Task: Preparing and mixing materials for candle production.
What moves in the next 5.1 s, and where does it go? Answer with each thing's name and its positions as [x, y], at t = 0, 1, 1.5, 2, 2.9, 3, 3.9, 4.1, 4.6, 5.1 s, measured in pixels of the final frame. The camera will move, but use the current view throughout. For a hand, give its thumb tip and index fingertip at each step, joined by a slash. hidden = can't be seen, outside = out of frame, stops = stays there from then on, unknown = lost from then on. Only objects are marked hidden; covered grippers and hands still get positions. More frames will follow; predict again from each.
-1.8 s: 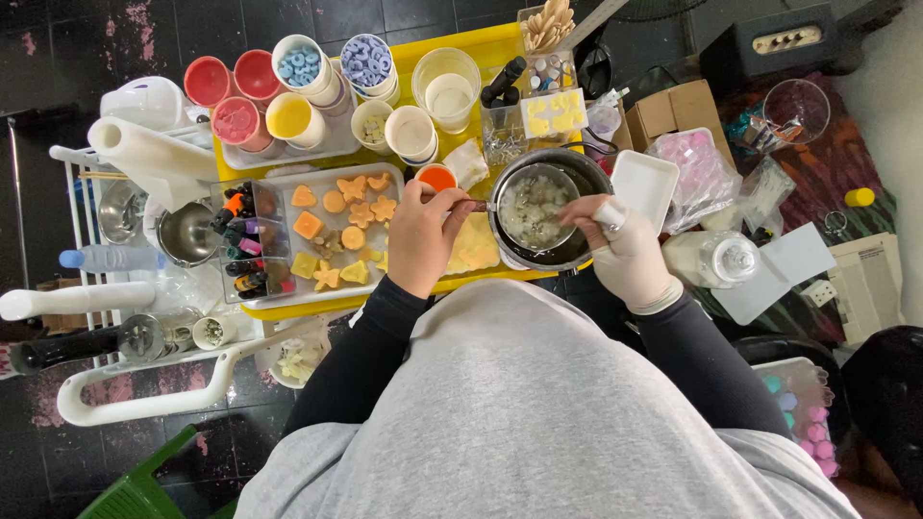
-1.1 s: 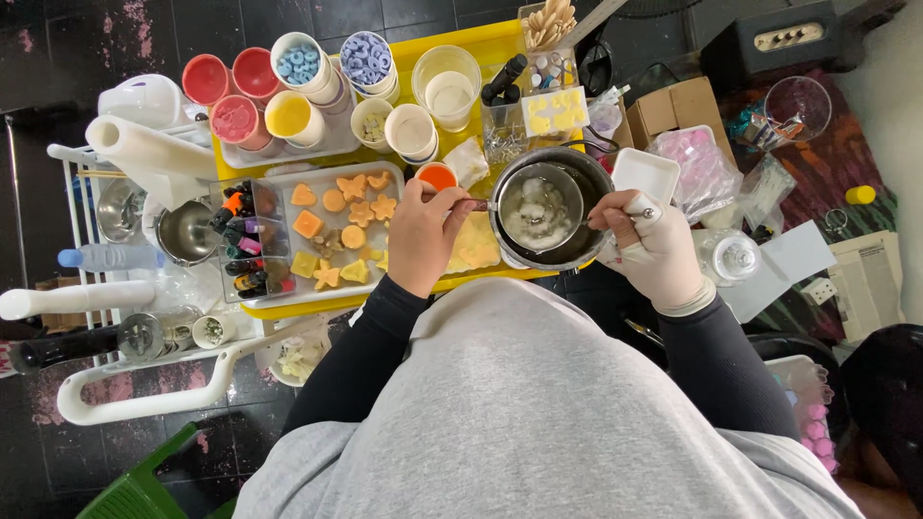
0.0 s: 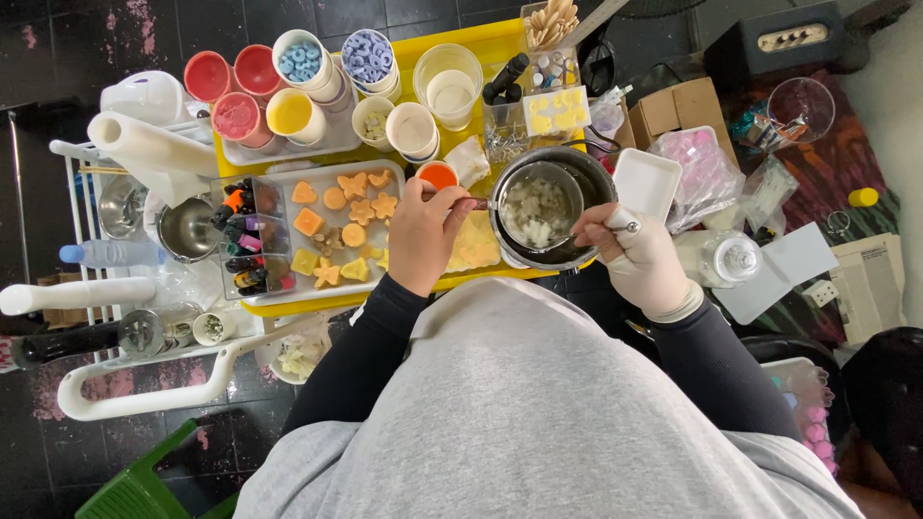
long thin metal stirring spoon: [577, 234] [590, 216] [591, 210] [587, 210] [574, 212] [588, 207] [561, 218] [586, 204] [582, 218] [571, 236]
right hand: [587, 228]/[581, 230] [604, 211]/[596, 214] [605, 205]/[598, 206] [600, 208]/[594, 208] [581, 207]/[573, 201] [599, 201]/[592, 194] [563, 212]/[555, 209] [595, 202]/[588, 195] [603, 227]/[597, 233] [578, 232]/[574, 234]

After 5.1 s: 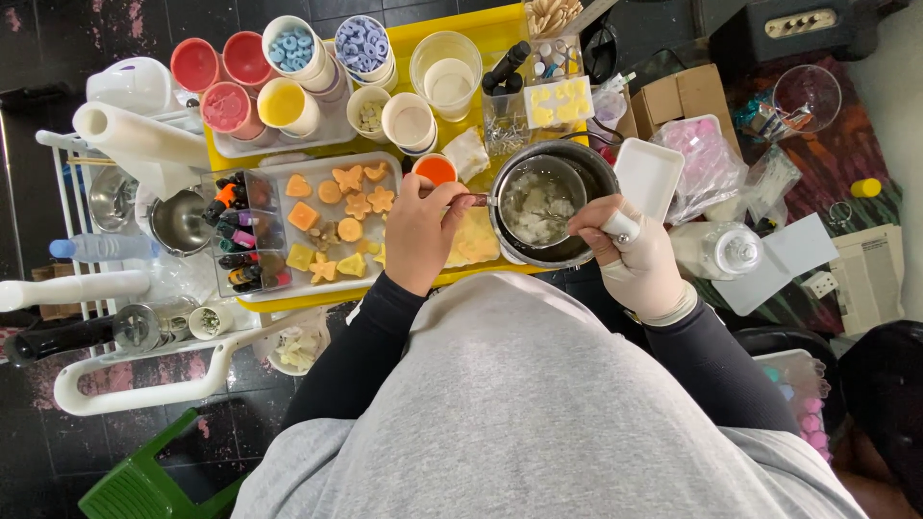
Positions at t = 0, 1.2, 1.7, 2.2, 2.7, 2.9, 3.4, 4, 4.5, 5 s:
long thin metal stirring spoon: [573, 231] [580, 220] [585, 220] [580, 212] [591, 197] [598, 191] [594, 186] [576, 199] [602, 191] [603, 178]
right hand: [580, 227]/[576, 229] [592, 216]/[593, 218] [600, 215]/[600, 219] [594, 208]/[592, 210] [607, 190]/[601, 195] [621, 184]/[613, 190] [617, 173]/[605, 178] [586, 191]/[577, 199] [624, 163]/[607, 174] [624, 159]/[609, 172]

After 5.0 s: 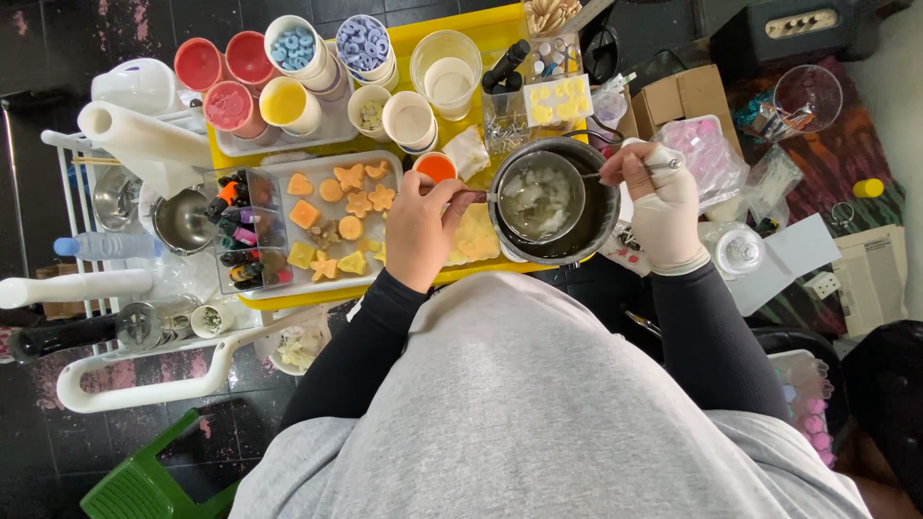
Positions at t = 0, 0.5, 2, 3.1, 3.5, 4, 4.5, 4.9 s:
long thin metal stirring spoon: [604, 174] [589, 187] [596, 177] [607, 176] [597, 187] [601, 193] [612, 175] [605, 171]
right hand: [625, 155]/[610, 169] [601, 177]/[587, 186] [613, 164]/[600, 173] [626, 159]/[611, 170] [611, 169]/[596, 180] [610, 168]/[597, 180] [638, 144]/[621, 154] [630, 145]/[612, 155]

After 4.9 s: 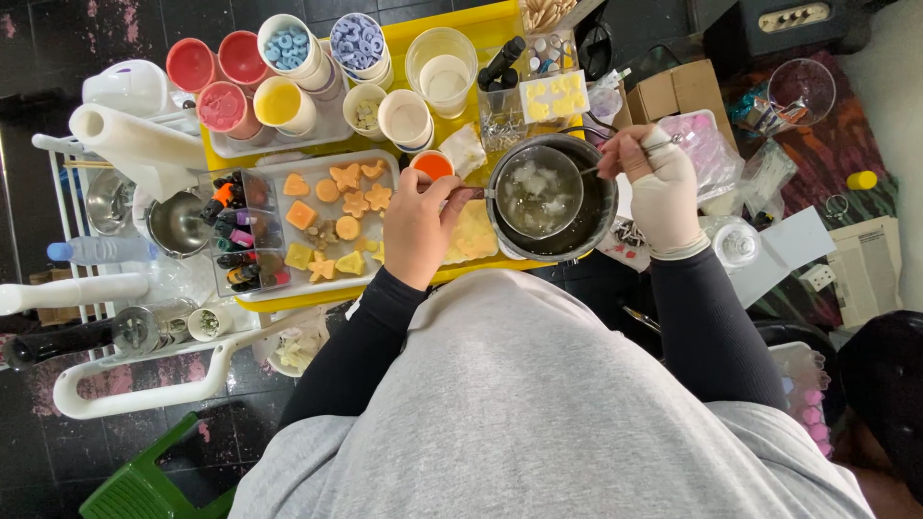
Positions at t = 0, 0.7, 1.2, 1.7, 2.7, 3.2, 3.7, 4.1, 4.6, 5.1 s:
long thin metal stirring spoon: [600, 166] [600, 170] [587, 166] [589, 182] [589, 164] [586, 186] [599, 181] [598, 176] [587, 166] [585, 182]
right hand: [625, 139]/[607, 150] [626, 138]/[610, 149] [600, 153]/[589, 161] [596, 164]/[585, 172] [603, 150]/[591, 159] [594, 173]/[584, 179] [610, 155]/[598, 164] [620, 142]/[606, 150] [600, 152]/[589, 158] [590, 162]/[581, 169]

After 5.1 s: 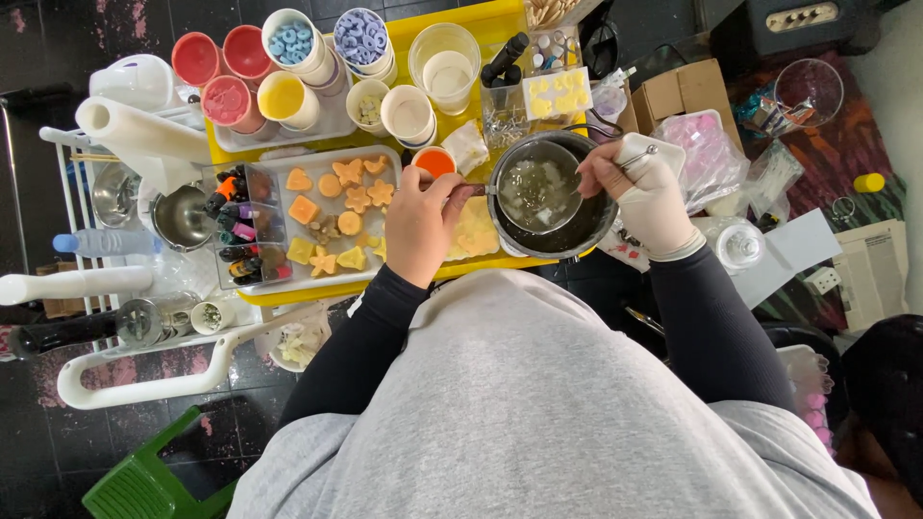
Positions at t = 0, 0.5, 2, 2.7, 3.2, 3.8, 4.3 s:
long thin metal stirring spoon: [590, 182] [601, 172] [590, 188] [598, 185] [601, 202] [612, 169] [601, 185]
small steel melting pot with wooden handle: [539, 186] [539, 186] [538, 198] [543, 204] [544, 206] [545, 200] [548, 197]
left hand: [469, 191]/[459, 182] [468, 191]/[459, 183] [467, 199]/[457, 190] [471, 204]/[462, 196] [475, 212]/[466, 199] [475, 211]/[468, 195] [479, 210]/[471, 194]
right hand: [596, 162]/[586, 169] [624, 140]/[610, 146] [607, 165]/[587, 171] [625, 160]/[605, 167] [619, 181]/[607, 198] [642, 155]/[626, 168] [613, 168]/[603, 184]

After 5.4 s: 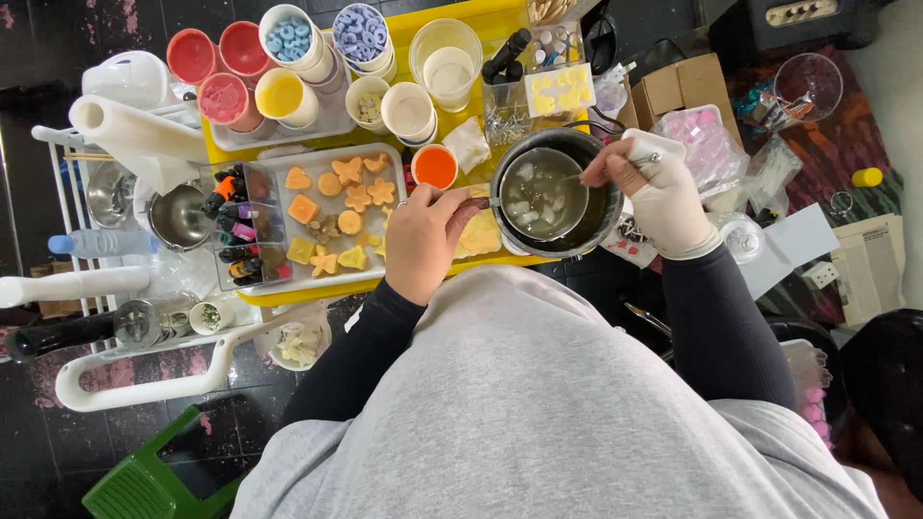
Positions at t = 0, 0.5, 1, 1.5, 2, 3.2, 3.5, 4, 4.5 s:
long thin metal stirring spoon: [590, 173] [592, 181] [591, 144] [581, 165] [578, 166] [578, 151] stops
clear plastic tub containing a paper cup: [446, 59] [446, 59] [446, 59] [446, 59] [446, 59] [446, 59] [453, 42] [431, 65] [450, 237]
left hand: [475, 210]/[467, 195] [475, 210]/[468, 196] [476, 211]/[468, 199] [479, 211]/[464, 192] [478, 208]/[464, 191] [474, 102]/[434, 23] [475, 81]/[442, 13] [470, 121]/[368, 27] [493, 256]/[431, 233]
right hand: [608, 159]/[595, 173] [604, 162]/[589, 170] [607, 117]/[602, 116] [610, 130]/[599, 131] [606, 130]/[597, 132] [653, 181]/[650, 179] [651, 180]/[647, 177] [662, 174]/[659, 180] [496, 300]/[484, 249]

